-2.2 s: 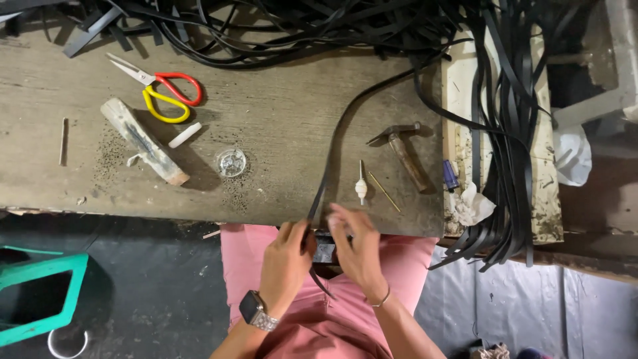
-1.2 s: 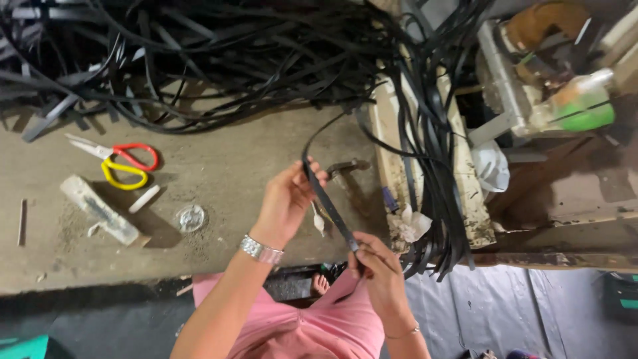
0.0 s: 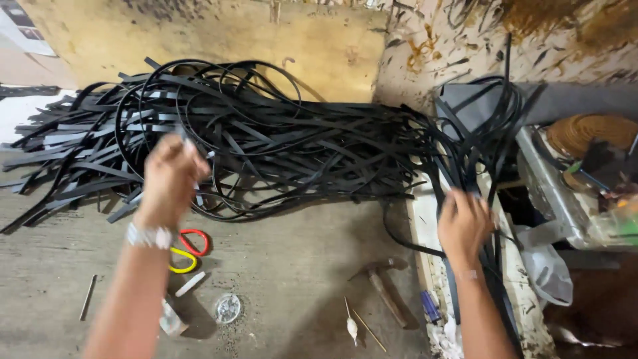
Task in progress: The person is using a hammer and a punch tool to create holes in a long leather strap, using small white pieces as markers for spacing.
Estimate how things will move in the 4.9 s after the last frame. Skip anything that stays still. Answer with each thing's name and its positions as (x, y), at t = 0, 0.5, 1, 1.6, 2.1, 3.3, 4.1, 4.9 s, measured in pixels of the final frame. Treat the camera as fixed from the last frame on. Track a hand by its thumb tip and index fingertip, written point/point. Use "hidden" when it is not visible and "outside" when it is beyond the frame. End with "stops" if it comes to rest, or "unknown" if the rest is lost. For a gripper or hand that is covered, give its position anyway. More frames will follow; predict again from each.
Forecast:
long black leather strap: hidden hidden hidden (473, 307) (461, 287) (312, 245) (300, 259) (313, 241)
metal punch with white wrapped grip: (352, 326) (352, 326) (352, 326) (352, 326) (352, 326) (352, 326) (299, 334) (291, 329)
left hand: (189, 142)/(187, 138) (272, 198)/(282, 192) (376, 318)/(385, 312) (384, 334)/(393, 329) outside outside (302, 337)/(305, 323) (294, 329)/(297, 313)
right hand: (450, 195)/(444, 192) (402, 234)/(407, 218) (456, 331)/(465, 326) (456, 338)/(464, 333) (436, 328)/(428, 322) (333, 324)/(332, 309) (316, 348)/(312, 339) (315, 334)/(317, 297)

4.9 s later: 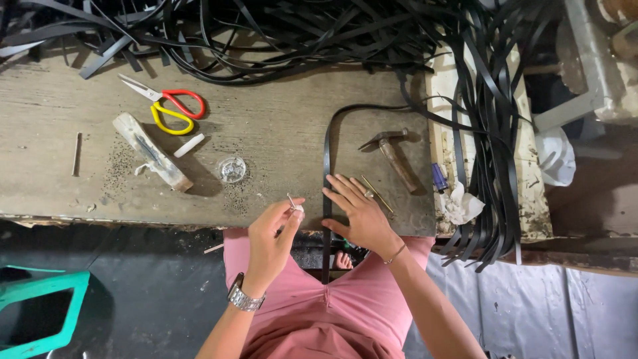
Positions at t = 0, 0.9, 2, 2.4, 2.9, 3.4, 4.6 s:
metal punch with white wrapped grip: (297, 209) (302, 207) (294, 185) (308, 180) (311, 182) (315, 185) (317, 186)
left hand: (299, 211)/(302, 198) (296, 216)/(308, 200) (296, 187)/(297, 177) (310, 181)/(311, 171) (313, 185)/(315, 176) (318, 187)/(320, 178) (319, 189)/(321, 179)

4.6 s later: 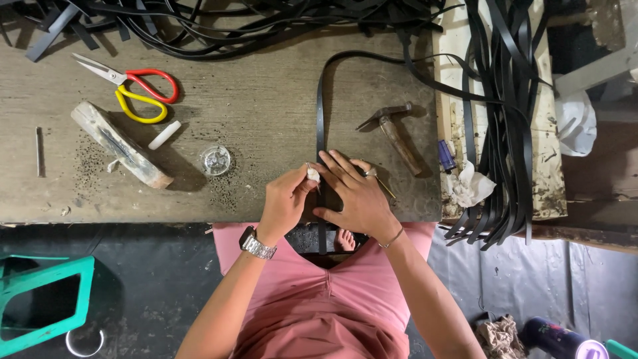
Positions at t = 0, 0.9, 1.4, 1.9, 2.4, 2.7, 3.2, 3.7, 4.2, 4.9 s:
metal punch with white wrapped grip: (313, 176) (323, 186) (324, 188) (325, 191) (302, 161) (309, 164) (312, 167) (325, 178) stops
wooden-handled claw hammer: (394, 135) (394, 170) (380, 205) (396, 145) (394, 144) (394, 144) (394, 144) (397, 142) (359, 187) (393, 147)
left hand: (315, 180)/(318, 169) (325, 191)/(327, 178) (325, 189)/(329, 180) (324, 192)/(331, 181) (306, 162)/(311, 160) (314, 168)/(311, 155) (316, 171)/(317, 158) (323, 180)/(330, 169) stops
right hand: (310, 212)/(315, 165) (389, 188)/(399, 199) (376, 230)/(383, 221) (396, 158)/(407, 145) (317, 205)/(322, 172) (315, 209)/(322, 173) (315, 209)/(321, 173) (396, 158)/(409, 145) (361, 208)/(372, 200) (390, 157)/(402, 143)

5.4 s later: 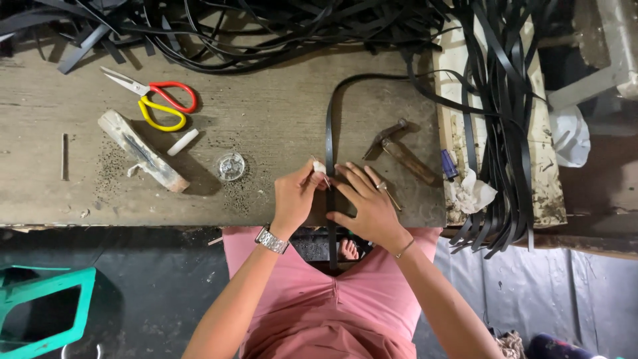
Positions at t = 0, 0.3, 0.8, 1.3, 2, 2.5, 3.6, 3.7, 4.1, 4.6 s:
metal punch with white wrapped grip: (319, 168) (321, 169) (325, 172) (335, 183) (336, 186) (334, 184) (318, 168) (318, 168) (328, 179) (330, 180)
wooden-handled claw hammer: (400, 153) (400, 153) (400, 153) (403, 148) (370, 189) (401, 149) (402, 146) (402, 146) (402, 146) (366, 177)
left hand: (323, 170)/(319, 158) (324, 174)/(319, 159) (328, 178)/(326, 163) (330, 185)/(338, 172) (330, 187)/(343, 173) (331, 186)/(339, 174) (321, 173)/(319, 157) (322, 172)/(319, 158) (327, 181)/(332, 170) (328, 183)/(335, 173)
right hand: (324, 214)/(331, 179) (323, 213)/(328, 178) (326, 209)/(335, 180) (398, 165)/(407, 160) (363, 206)/(376, 194) (386, 165)/(393, 147) (324, 205)/(328, 176) (325, 205)/(329, 176) (385, 168)/(397, 149) (370, 194)/(379, 179)

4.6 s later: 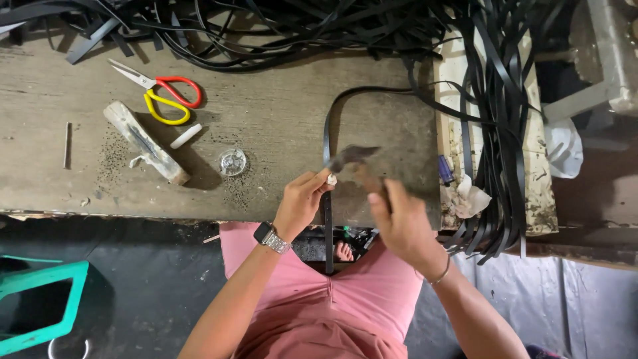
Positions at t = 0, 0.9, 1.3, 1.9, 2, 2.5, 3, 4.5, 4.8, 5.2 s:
long black leather strap: (339, 98) (339, 98) (343, 95) (344, 97) (347, 98) (347, 98) (347, 98) (347, 98) (346, 105) (348, 108)
metal punch with white wrapped grip: (331, 179) (331, 179) (312, 160) (317, 165) (318, 164) (322, 168) (331, 176) (332, 177) (311, 161) (318, 165)
wooden-handled claw hammer: (367, 177) (398, 151) (400, 150) (400, 150) (400, 150) (400, 150) (400, 151) stops
left hand: (328, 183)/(336, 173) (329, 182)/(336, 171) (314, 164)/(315, 157) (322, 169)/(316, 154) (321, 170)/(316, 154) (324, 171)/(323, 158) (326, 177)/(336, 166) (331, 179)/(335, 170) (315, 163)/(313, 155) (322, 169)/(316, 156)
right hand: (370, 194)/(379, 180) (392, 166)/(399, 149) (320, 202)/(328, 167) (320, 206)/(328, 170) (320, 206)/(328, 170) (320, 206)/(329, 171) (400, 164)/(412, 155) (325, 197)/(335, 171) (322, 205)/(329, 178) (321, 206)/(330, 177)

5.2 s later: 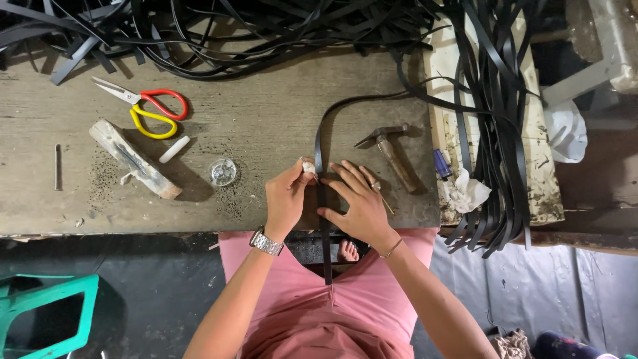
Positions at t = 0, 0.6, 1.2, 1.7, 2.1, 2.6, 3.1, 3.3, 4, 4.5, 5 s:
metal punch with white wrapped grip: (309, 168) (318, 172) (323, 178) (323, 179) (322, 179) (309, 167) (310, 165) (309, 167) (323, 176) stops
wooden-handled claw hammer: (391, 153) (391, 153) (382, 161) (372, 181) (384, 151) (385, 152) (385, 152) (385, 152) (391, 148) (367, 177) (391, 151)
left hand: (313, 172)/(306, 158) (319, 176)/(319, 163) (323, 181)/(327, 170) (323, 182)/(326, 170) (321, 182)/(326, 169) (312, 173)/(309, 163) (315, 170)/(308, 155) (313, 171)/(309, 156) (319, 178)/(326, 166) stops
right hand: (315, 209)/(321, 179) (318, 206)/(326, 179) (379, 177)/(388, 191) (363, 198)/(374, 196) (382, 166)/(394, 151) (320, 203)/(325, 172) (320, 206)/(322, 177) (318, 206)/(323, 179) (389, 163)/(402, 156) (363, 197)/(375, 191) (385, 163)/(399, 150)

